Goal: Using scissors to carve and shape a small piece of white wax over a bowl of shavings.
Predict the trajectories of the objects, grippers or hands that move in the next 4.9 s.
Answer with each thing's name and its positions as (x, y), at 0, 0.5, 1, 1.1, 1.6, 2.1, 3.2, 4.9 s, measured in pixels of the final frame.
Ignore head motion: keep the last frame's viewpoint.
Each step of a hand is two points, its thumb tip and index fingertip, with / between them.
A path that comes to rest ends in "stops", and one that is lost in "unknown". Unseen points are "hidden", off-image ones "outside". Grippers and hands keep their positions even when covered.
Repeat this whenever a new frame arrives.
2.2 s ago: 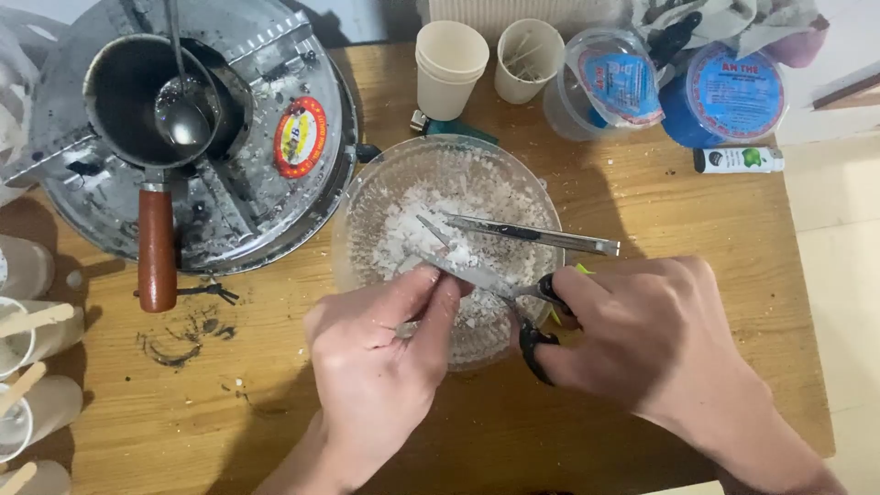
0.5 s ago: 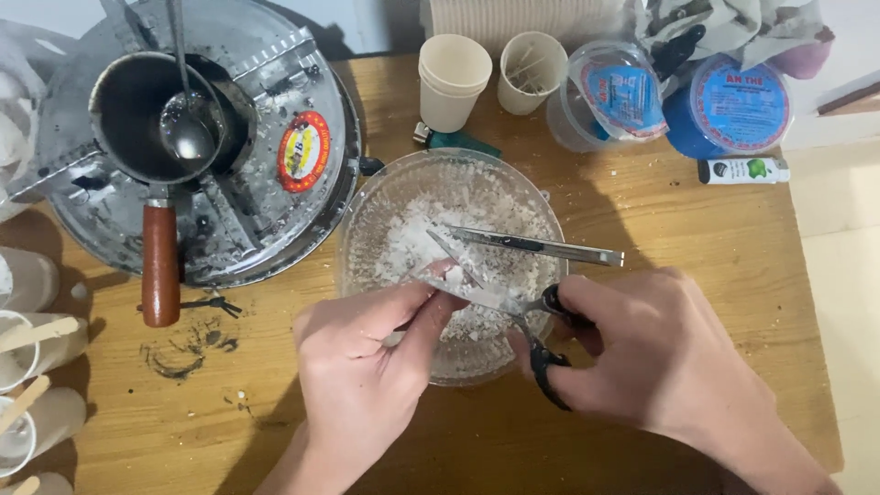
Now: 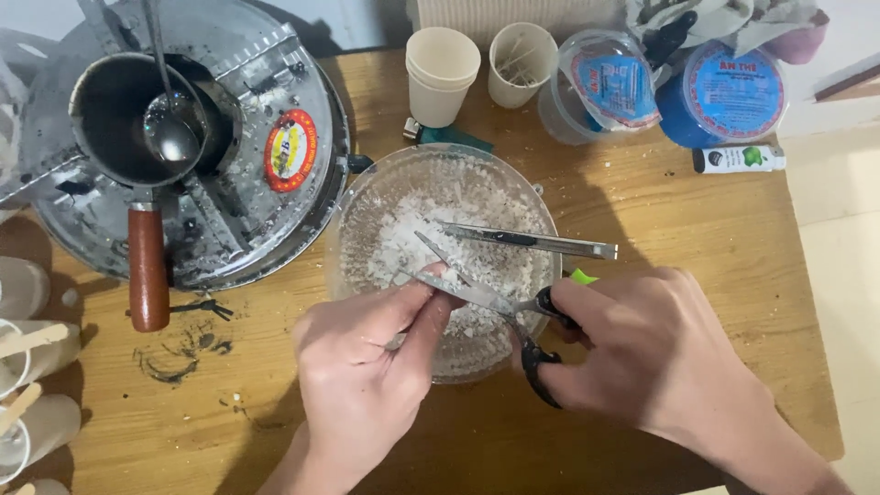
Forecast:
small piece of white wax: (448, 278) (434, 277) (440, 277) (441, 276) (448, 282) (440, 281) (447, 279) (421, 283)
left hand: (437, 288)/(421, 338) (438, 286)/(446, 318) (435, 290)/(420, 342) (436, 288)/(392, 354) (448, 288)/(413, 348) (438, 285)/(445, 313) (446, 287)/(433, 332) (245, 196)/(466, 120)
right hand: (545, 341)/(586, 336) (565, 337)/(592, 332) (559, 342)/(594, 342) (551, 342)/(588, 333) (534, 345)/(582, 324) (561, 334)/(598, 335) (560, 346)/(591, 328) (552, 329)/(576, 311)

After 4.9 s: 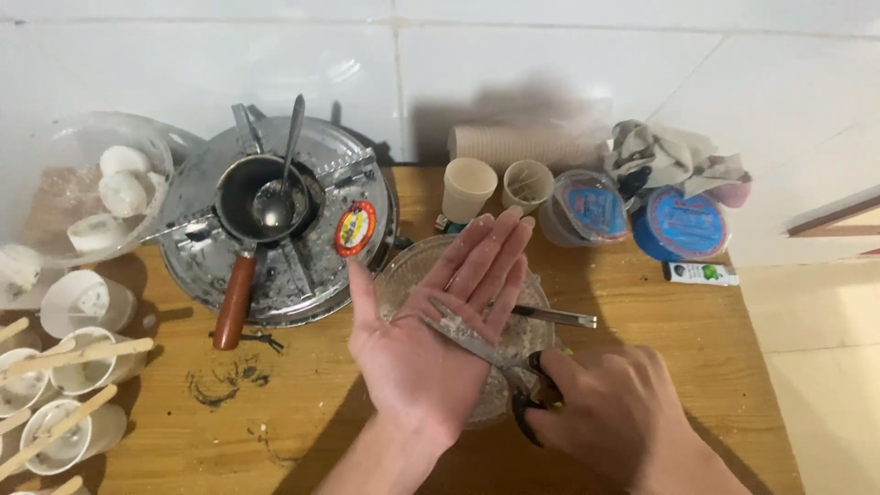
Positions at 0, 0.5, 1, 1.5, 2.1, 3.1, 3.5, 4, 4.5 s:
black-handled scissors: (505, 364) (504, 360) (514, 370) (516, 370) (577, 375) (579, 375) (542, 366) (530, 362) (533, 364)
small piece of white wax: (451, 325) (445, 316) (444, 322) (438, 326) (507, 325) (482, 330) (469, 317) stops
left hand: (347, 255)/(490, 225) (347, 260)/(478, 229) (350, 265)/(487, 234) (408, 252)/(488, 243) (370, 273)/(479, 219) (479, 332)/(469, 329) (474, 326)/(455, 335) (450, 338)/(457, 335) (449, 339)/(460, 337)
right hand: (544, 398)/(565, 382) (549, 389)/(572, 388) (555, 393)/(578, 398) (562, 390)/(590, 399) (595, 399)/(663, 409) (605, 418)/(671, 394) (534, 399)/(599, 401) (523, 396)/(586, 394) (547, 373)/(601, 388)

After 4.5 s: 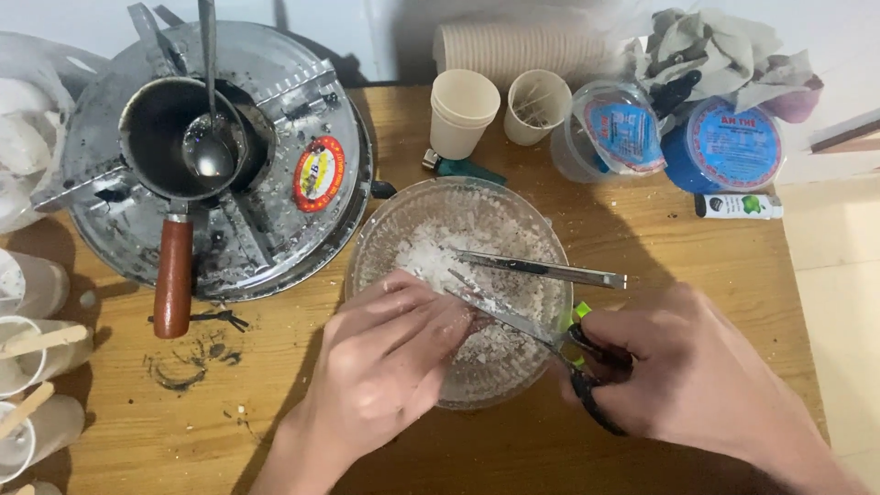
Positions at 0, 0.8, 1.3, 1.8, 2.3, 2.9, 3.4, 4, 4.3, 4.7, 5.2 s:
left hand: (449, 336)/(463, 327) (450, 320)/(454, 339) (449, 314)/(455, 315) (461, 323)/(457, 329) (446, 317)/(455, 336) (456, 329)/(459, 327) (469, 323)/(468, 319) (470, 322)/(473, 313) (473, 328)/(459, 337) (465, 321)/(461, 331) (449, 303)/(442, 334)
right hand: (570, 353)/(640, 373) (572, 368)/(639, 382) (584, 357)/(642, 372) (556, 371)/(627, 377) (559, 368)/(624, 377) (553, 367)/(621, 378) (560, 368)/(618, 374) (554, 375)/(624, 371) (554, 371)/(621, 377) (559, 379)/(626, 377) (564, 368)/(615, 370)

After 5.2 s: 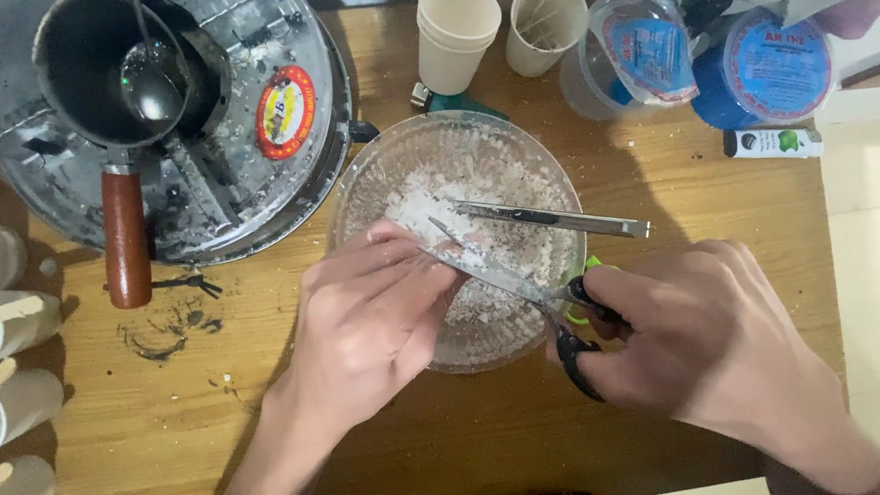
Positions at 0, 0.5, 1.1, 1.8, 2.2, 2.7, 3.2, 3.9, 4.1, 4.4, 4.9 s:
left hand: (440, 260)/(434, 295) (442, 249)/(409, 315) (452, 256)/(412, 328) (452, 258)/(419, 322) (449, 257)/(413, 325) (444, 262)/(404, 330) (451, 264)/(406, 330) (458, 267)/(414, 333) (459, 268)/(409, 336) (463, 270)/(413, 334) (459, 281)/(412, 341)
right hand: (571, 327)/(628, 329) (591, 319)/(630, 327) (564, 324)/(624, 330) (566, 322)/(636, 330) (566, 333)/(638, 330) (553, 335)/(628, 333) (580, 332)/(623, 329) (558, 326)/(626, 337) (582, 325)/(631, 334) (576, 337)/(634, 342) (573, 328)/(625, 328)

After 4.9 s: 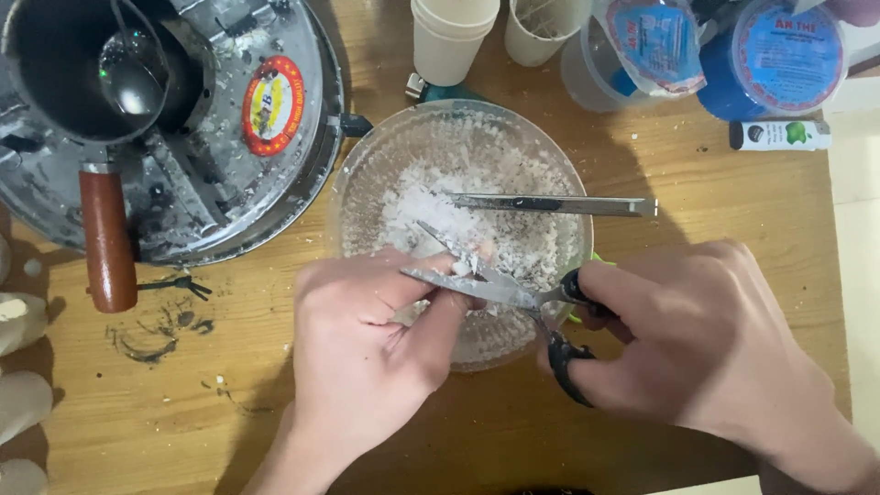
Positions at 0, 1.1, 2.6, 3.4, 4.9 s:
black-handled scissors: (535, 301) (555, 311) (538, 306) (557, 277) (568, 302)
left hand: (454, 282)/(405, 345) (467, 270)/(452, 316) (485, 259)/(479, 308) (406, 222)/(480, 230) (397, 280)/(392, 208)
right hand: (572, 327)/(625, 328) (558, 341)/(649, 350) (589, 336)/(632, 341) (620, 310)/(643, 301) (648, 318)/(712, 317)

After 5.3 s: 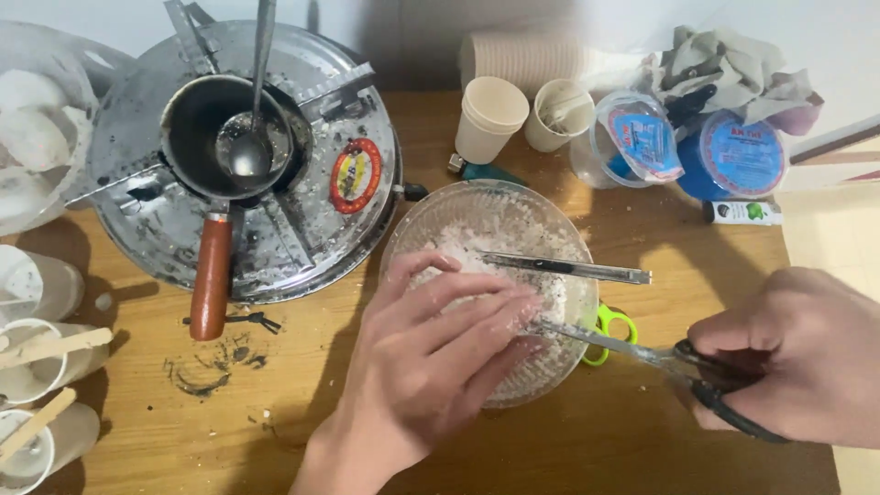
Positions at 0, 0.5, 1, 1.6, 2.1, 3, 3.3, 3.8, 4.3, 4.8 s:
black-handled scissors: (660, 359) (620, 354) (620, 342) (622, 333) (661, 357) (693, 276) (674, 275) (673, 281) (688, 283) (712, 285)
left hand: (534, 327)/(535, 316) (526, 339)/(538, 332) (523, 332)/(529, 326) (564, 359)/(589, 302) (530, 323)/(536, 303) (556, 342)/(510, 345) (477, 318)/(542, 282) (484, 301)/(497, 253) (466, 286)/(442, 283) (448, 294)/(428, 306)
right hand: (679, 399)/(757, 381) (669, 401)/(741, 350) (684, 374)/(733, 350) (685, 363)/(735, 347) (702, 383)/(782, 365) (678, 309)/(728, 314) (679, 310)/(708, 301) (709, 330)/(712, 287) (615, 275)/(634, 279) (571, 274)/(586, 283)

